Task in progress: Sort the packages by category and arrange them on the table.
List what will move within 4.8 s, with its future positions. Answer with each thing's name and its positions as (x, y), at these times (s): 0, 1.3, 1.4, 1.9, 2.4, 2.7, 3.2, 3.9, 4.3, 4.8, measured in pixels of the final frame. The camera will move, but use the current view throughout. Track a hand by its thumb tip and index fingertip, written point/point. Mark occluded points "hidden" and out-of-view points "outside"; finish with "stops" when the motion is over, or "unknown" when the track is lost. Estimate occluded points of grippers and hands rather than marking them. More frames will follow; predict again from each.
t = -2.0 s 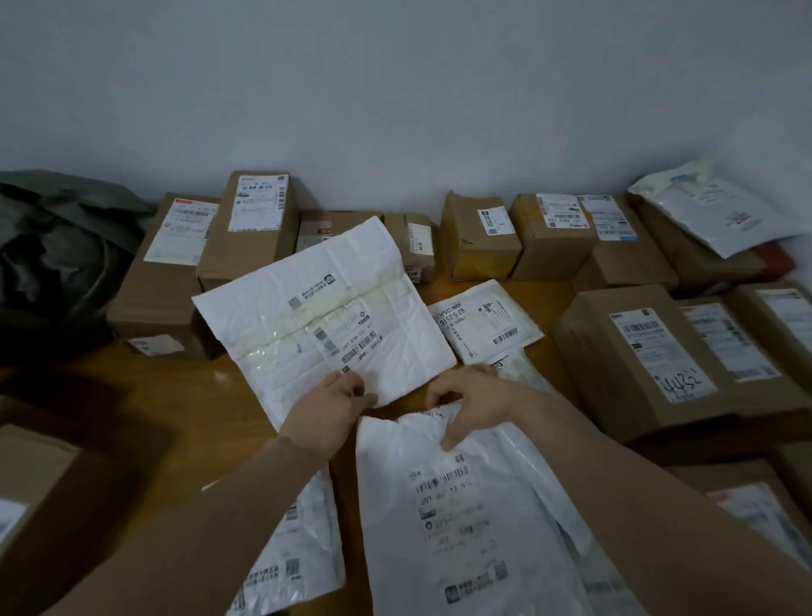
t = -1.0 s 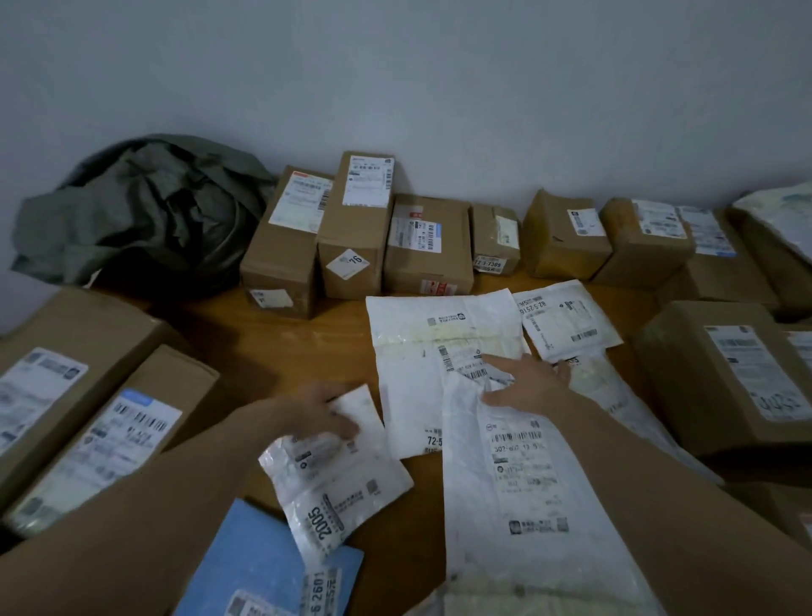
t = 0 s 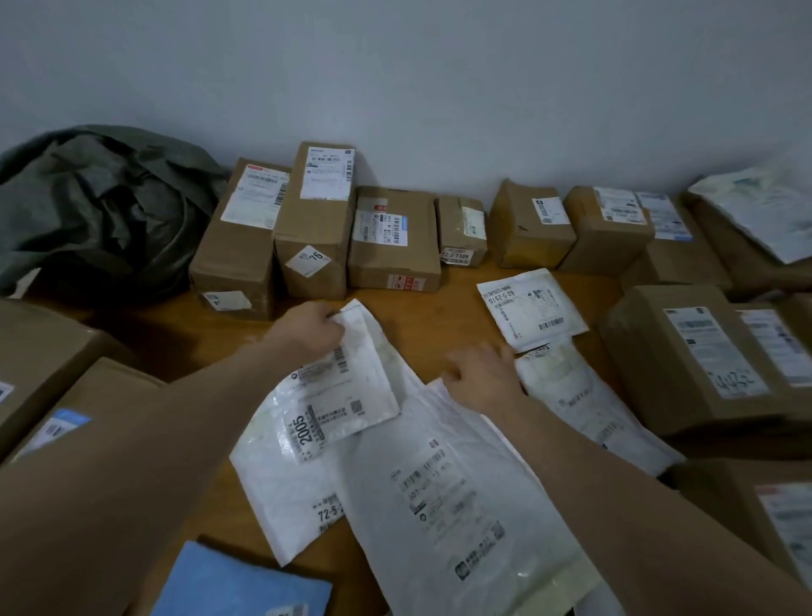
large white mailer with yellowish end strip: (450, 508) (485, 525) (485, 525) (466, 519) (452, 514) (440, 520) (440, 520) (440, 520) (440, 516) (473, 548)
small white pouch marked 2005: (332, 384) (455, 326) stops
puffy white pouch: (590, 406) (587, 425) (582, 424) (592, 411) (589, 424) stops
white padded pouch with faint label: (645, 573) (645, 573) (645, 573) (645, 573) (640, 598) stops
left hand: (339, 323)/(343, 317) (540, 400)/(486, 333) (543, 432)/(475, 353) (507, 497)/(472, 395) outside/(544, 510) outside outside outside outside outside
right hand: (446, 368)/(442, 360) (545, 404)/(547, 344) (546, 426)/(546, 367) (591, 456)/(578, 416) outside/(649, 558) outside outside outside outside/(401, 604) outside/(444, 611)

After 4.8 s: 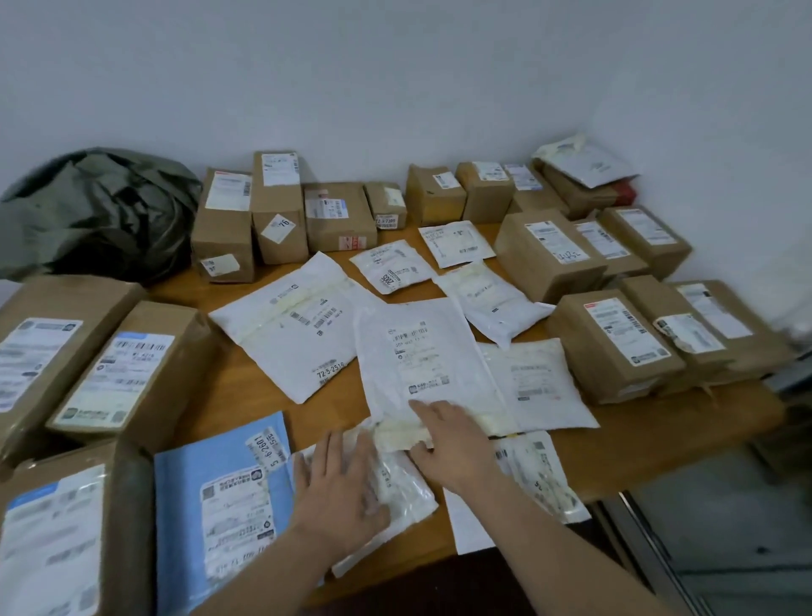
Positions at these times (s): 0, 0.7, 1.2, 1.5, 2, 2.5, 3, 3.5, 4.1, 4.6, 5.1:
flat white mailer with barcode and tape patch: (523, 489) (526, 491) (492, 486) (492, 486) (492, 486) (492, 486) (492, 486) (492, 486) (492, 486) (519, 492) (501, 501)
glossy plastic pouch marked 7610: (368, 493) (363, 483) (363, 483) (363, 483) (363, 483) (363, 483) (363, 483) (363, 483) (356, 480) stops
left hand: (396, 494)/(362, 422) (510, 504)/(505, 427) (394, 390)/(391, 361) (335, 358)/(321, 318) (290, 373)/(294, 325) (284, 400)/(249, 355) outside outside (264, 481)/(275, 458) (368, 496)/(355, 442) (398, 475)/(378, 423)
right hand: (414, 438)/(413, 402) (531, 409)/(517, 379) (446, 361)/(430, 348) (389, 356)/(388, 331) (385, 357)/(395, 324) (342, 388)/(342, 344) outside/(24, 581) outside/(91, 534) (352, 529)/(352, 484) (457, 478)/(468, 426) (462, 510)/(475, 465)

